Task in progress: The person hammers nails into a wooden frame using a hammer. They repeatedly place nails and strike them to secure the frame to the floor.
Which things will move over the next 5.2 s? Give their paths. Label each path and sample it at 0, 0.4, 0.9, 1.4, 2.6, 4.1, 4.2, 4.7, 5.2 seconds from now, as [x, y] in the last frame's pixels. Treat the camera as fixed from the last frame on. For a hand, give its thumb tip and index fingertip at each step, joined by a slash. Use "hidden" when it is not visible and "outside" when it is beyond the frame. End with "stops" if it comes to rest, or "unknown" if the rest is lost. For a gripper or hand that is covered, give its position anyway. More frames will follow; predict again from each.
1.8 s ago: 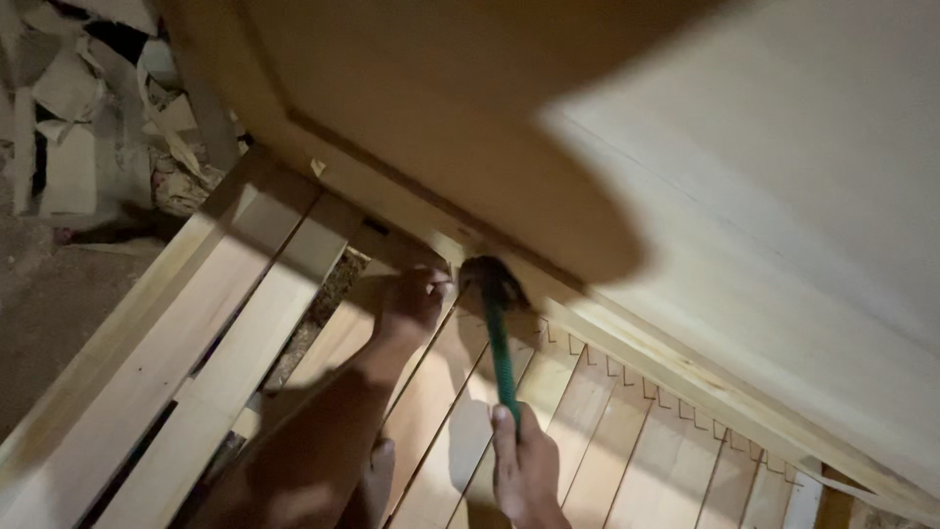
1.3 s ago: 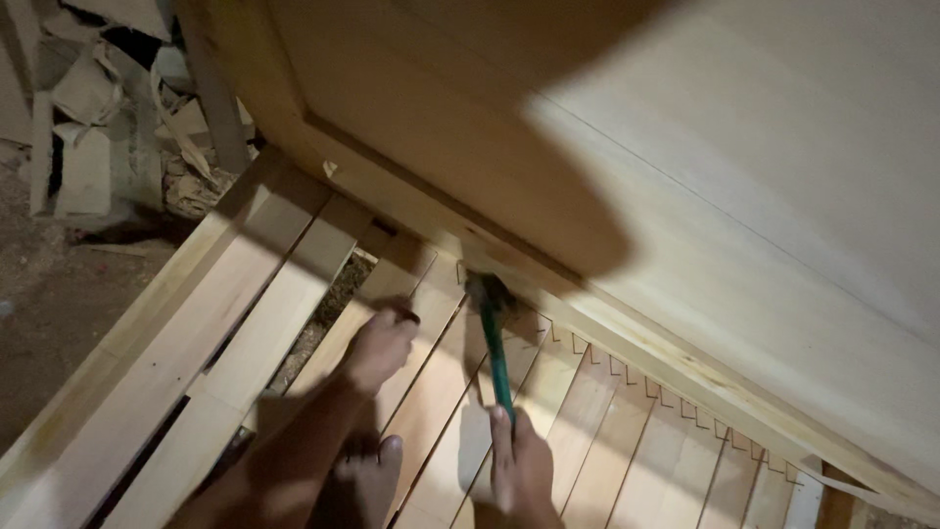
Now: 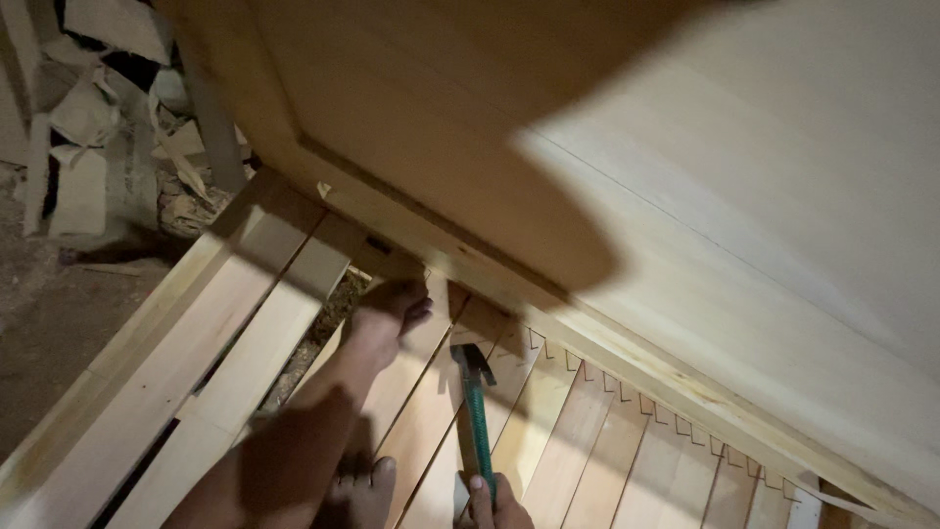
claw hammer with green handle: [476, 408] [476, 408] [476, 408] [475, 410] [468, 340] [467, 393] [469, 392] [466, 411] [487, 428]
handful of small nails: [416, 310] [408, 283] [410, 284] [409, 286] [414, 288] [273, 422] [275, 409] [302, 389] [405, 331]
left hand: [415, 286]/[420, 288] [422, 278]/[421, 277] [421, 281]/[418, 277] [421, 284]/[419, 278] [424, 288]/[425, 284] [276, 410]/[295, 386] [278, 405]/[293, 382] [295, 371]/[327, 360] [421, 336]/[414, 330]
right hand: [479, 473]/[474, 489] [481, 472]/[475, 490] [479, 475]/[475, 485] [476, 472]/[474, 488] [477, 408]/[476, 424] [464, 457]/[466, 466] [464, 458]/[464, 462] [468, 476]/[472, 482] [485, 486]/[488, 490]

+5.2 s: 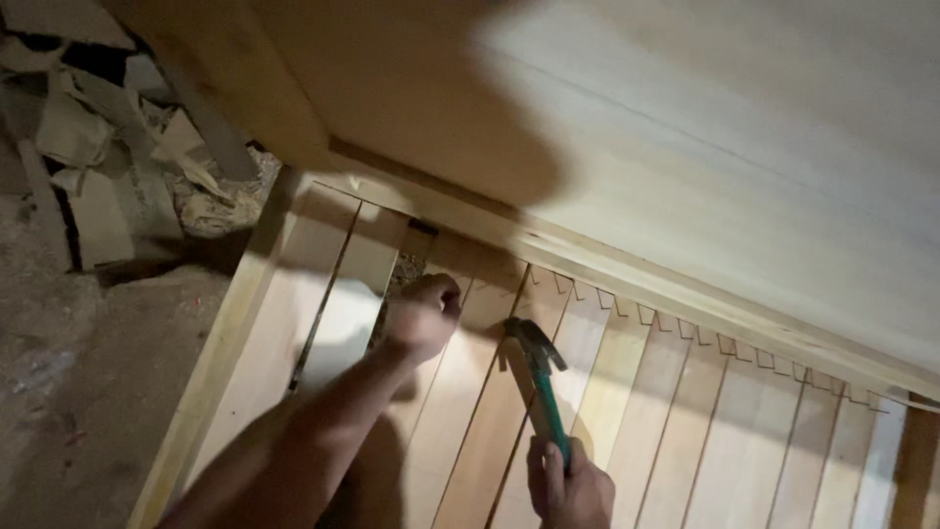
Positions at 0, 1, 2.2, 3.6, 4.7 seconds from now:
claw hammer with green handle: [545, 388] [552, 403] [547, 326] [522, 372] [524, 377]
handful of small nails: [445, 303] [485, 265] [484, 269] [463, 313] [466, 254]
left hand: [463, 305]/[454, 300] [504, 262]/[502, 258] [498, 265]/[501, 262] [466, 298]/[470, 288] [476, 251]/[477, 246]
right hand: [553, 445]/[556, 447] [535, 469]/[524, 473] [547, 402]/[534, 416] [523, 433]/[509, 438] [522, 442]/[515, 450]

